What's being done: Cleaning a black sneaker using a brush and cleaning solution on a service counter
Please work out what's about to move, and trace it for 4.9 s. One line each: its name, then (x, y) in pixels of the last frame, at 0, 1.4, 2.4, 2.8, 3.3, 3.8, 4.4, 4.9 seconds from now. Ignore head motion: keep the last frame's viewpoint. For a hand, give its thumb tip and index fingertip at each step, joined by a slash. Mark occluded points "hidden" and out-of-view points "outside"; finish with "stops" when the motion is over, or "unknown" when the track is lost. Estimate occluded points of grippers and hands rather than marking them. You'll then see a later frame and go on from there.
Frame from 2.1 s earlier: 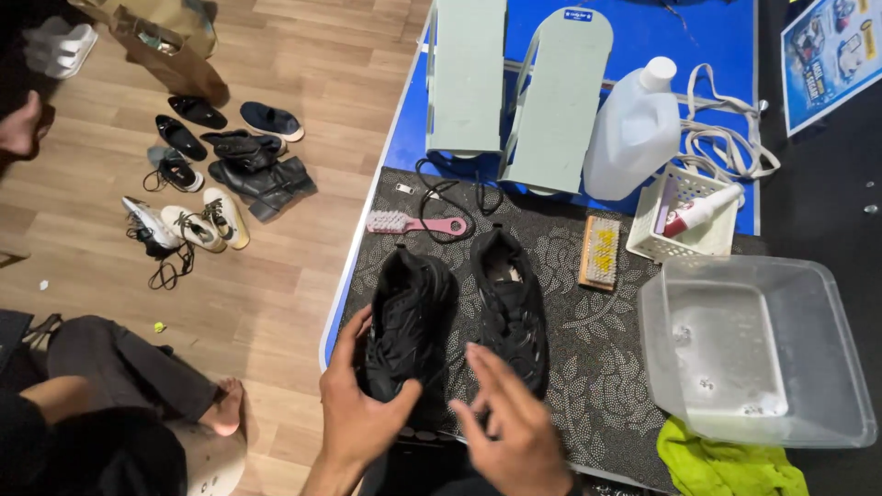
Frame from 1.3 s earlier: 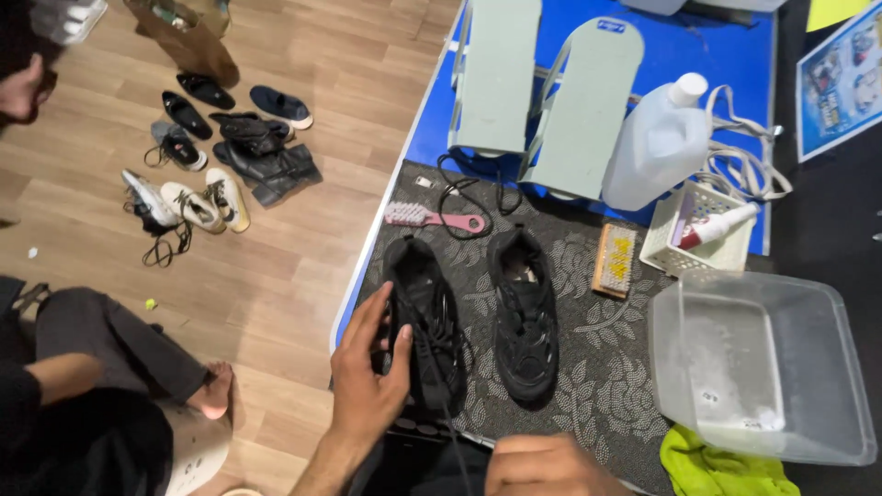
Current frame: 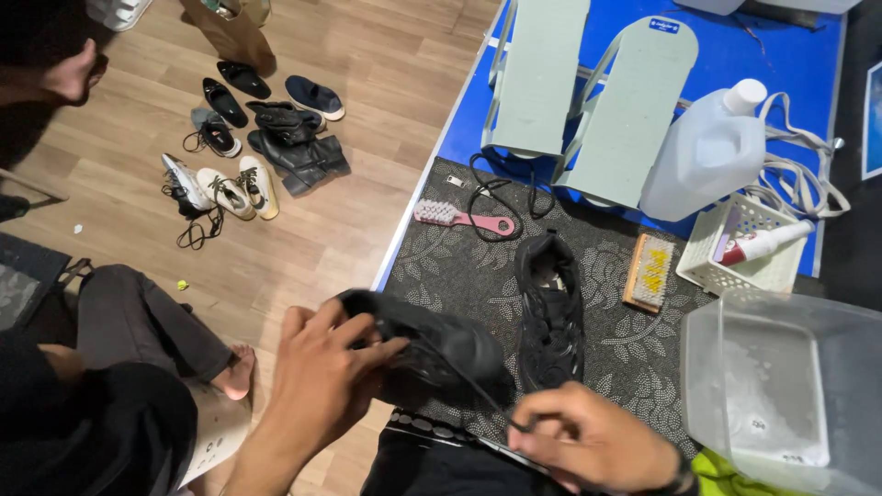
black sneaker with laces: (425, 351) (575, 38) (557, 58) (557, 58) (648, 61) (658, 95) (640, 112) (640, 112)
left hand: (385, 365)/(411, 341) (559, 89)/(559, 71) (479, 185)/(481, 148) (514, 178)/(523, 127) (614, 142)/(608, 129) (621, 170)/(628, 164) (561, 364)/(559, 300) (526, 328)/(542, 280)
right hand: (517, 433)/(520, 446) (605, 430)/(594, 425) (606, 430)/(596, 420) (605, 427)/(592, 419) (609, 430)/(600, 419) (612, 430)/(603, 421) (528, 409)/(601, 358) (606, 363)/(621, 348)

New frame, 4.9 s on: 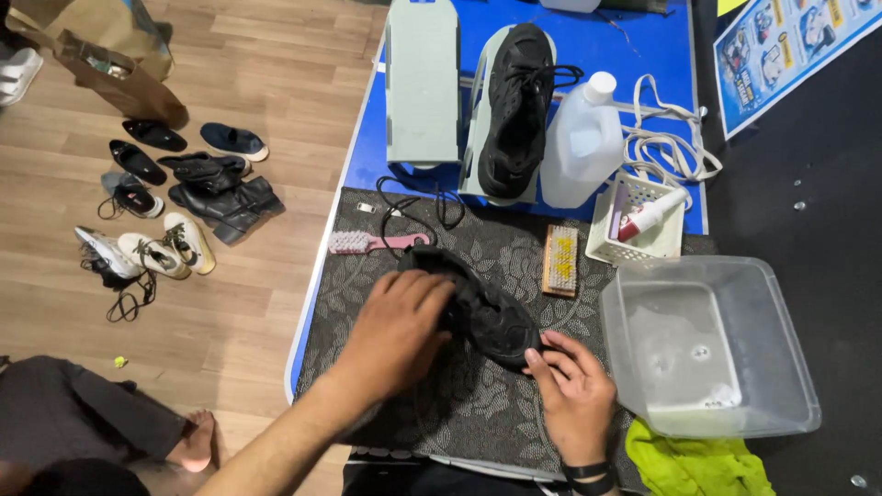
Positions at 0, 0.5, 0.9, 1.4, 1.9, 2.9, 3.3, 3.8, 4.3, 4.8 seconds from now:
black sneaker without laces: (473, 309) (454, 350) (447, 353) (445, 352) (445, 352) (455, 341) (490, 299) (445, 265) (455, 299) (457, 297)
pink scrub brush: (379, 242) (379, 242) (379, 242) (381, 239) (326, 280) (673, 334) (664, 333) (661, 340) (660, 336) (702, 348)
left hand: (447, 337)/(452, 289) (508, 415)/(487, 370) (418, 356)/(411, 340) (362, 261)/(352, 209) (312, 320)/(300, 285) (495, 394)/(475, 383) (483, 335)/(456, 340) (416, 256)/(408, 265) (433, 286)/(392, 288) (429, 284)/(411, 289)
right hand: (531, 354)/(544, 336) (504, 343)/(496, 333) (457, 391)/(475, 335) (490, 365)/(475, 354) (500, 367)/(503, 344) (701, 353)/(697, 345) (686, 347)/(698, 359) (690, 357)/(696, 365) (676, 355)/(688, 367) (713, 364)/(724, 365)

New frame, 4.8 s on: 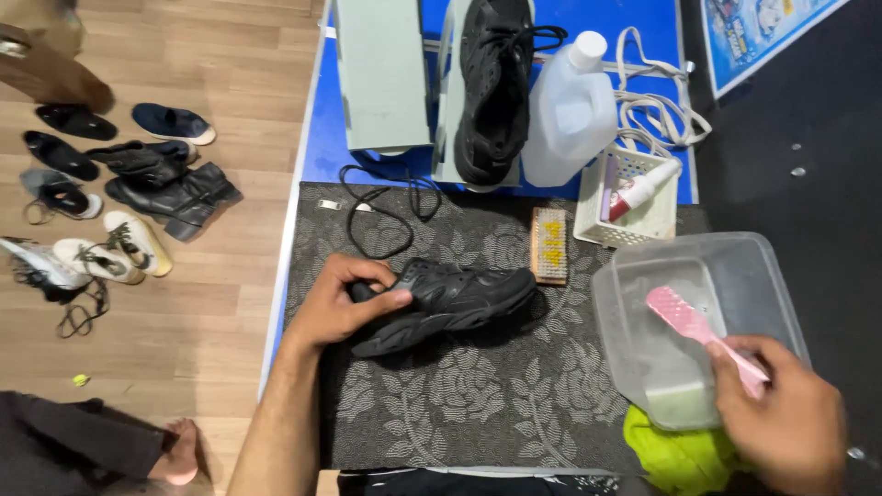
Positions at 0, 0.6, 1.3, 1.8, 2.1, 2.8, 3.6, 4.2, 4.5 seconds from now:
black sneaker without laces: (441, 304) (442, 308) (431, 291) (429, 302) (429, 308) (429, 317) (427, 319) (430, 324) (431, 329)
pink scrub brush: (700, 335) (769, 408) (624, 356) (521, 319) (504, 326) (521, 326) (517, 331) (504, 332) (513, 331)
left hand: (410, 298)/(390, 305) (411, 292)/(418, 281) (419, 261)/(397, 278) (414, 279)/(421, 282) (418, 290)/(426, 287) (420, 301)/(430, 300) (415, 299)/(437, 296) (421, 310)/(439, 304) (421, 318)/(436, 315)
right hand: (715, 355)/(725, 352) (785, 440)/(787, 419) unknown

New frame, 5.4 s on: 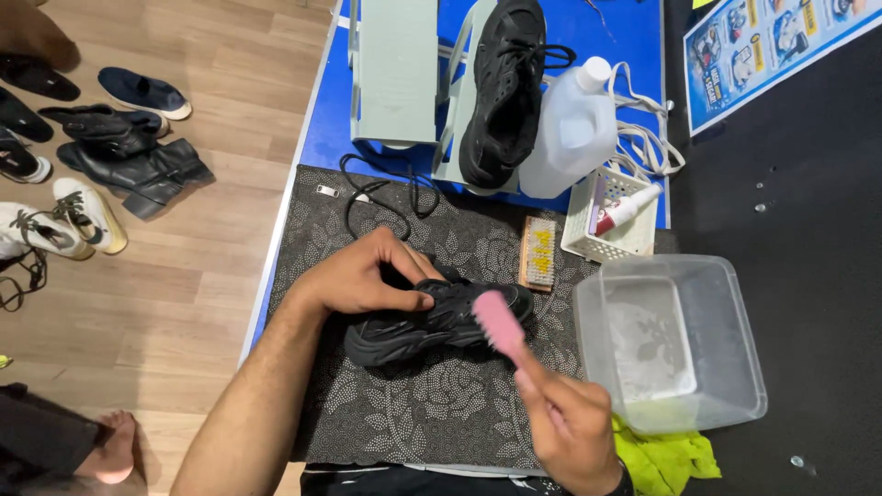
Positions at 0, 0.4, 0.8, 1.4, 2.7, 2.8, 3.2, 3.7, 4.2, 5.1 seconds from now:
pink scrub brush: (510, 340) (518, 332) (508, 332) (523, 323) (513, 329) (513, 329) (535, 328) (509, 349) (472, 369) (467, 375)
right hand: (526, 379)/(517, 343) (537, 369)/(532, 347) (533, 364)/(541, 336) (532, 368)/(522, 329) unknown

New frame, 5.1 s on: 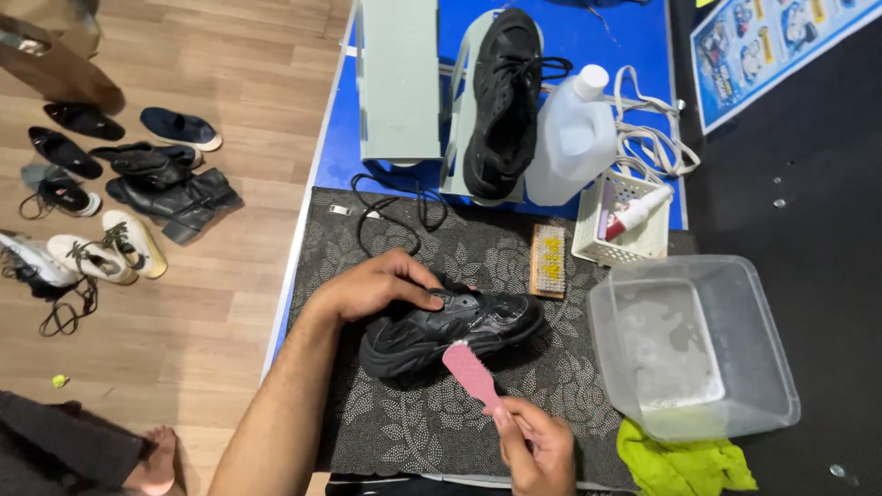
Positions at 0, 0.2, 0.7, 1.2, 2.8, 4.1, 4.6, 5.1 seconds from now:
pink scrub brush: (477, 382) (535, 377) (662, 326) (649, 326) hidden hidden (552, 331) (523, 355)
right hand: (508, 409)/(491, 408) (562, 420)/(551, 414) (685, 338)/(678, 347) (669, 333)/(678, 353) unknown

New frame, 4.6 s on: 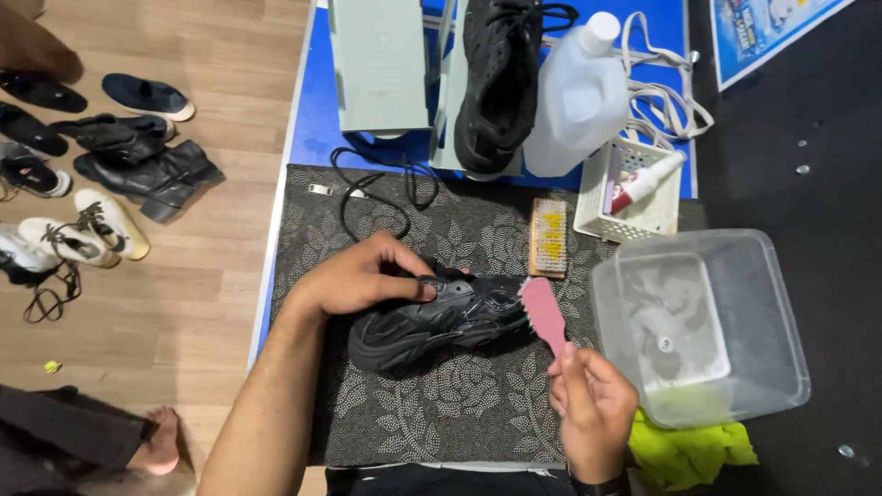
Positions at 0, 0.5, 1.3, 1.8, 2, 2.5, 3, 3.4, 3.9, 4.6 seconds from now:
pink scrub brush: (549, 322) (517, 348) (483, 360) (546, 327) (487, 354) (485, 347) (454, 356) (516, 322) (546, 309) (523, 315)
right hand: (563, 358)/(551, 383) (542, 371)/(534, 391) (518, 380)/(512, 389) (559, 355)/(544, 370) (519, 374)/(512, 393) (518, 371)/(508, 380) (478, 379)/(472, 392) (528, 353)/(513, 372) (558, 337)/(544, 356) (542, 341)/(531, 364)

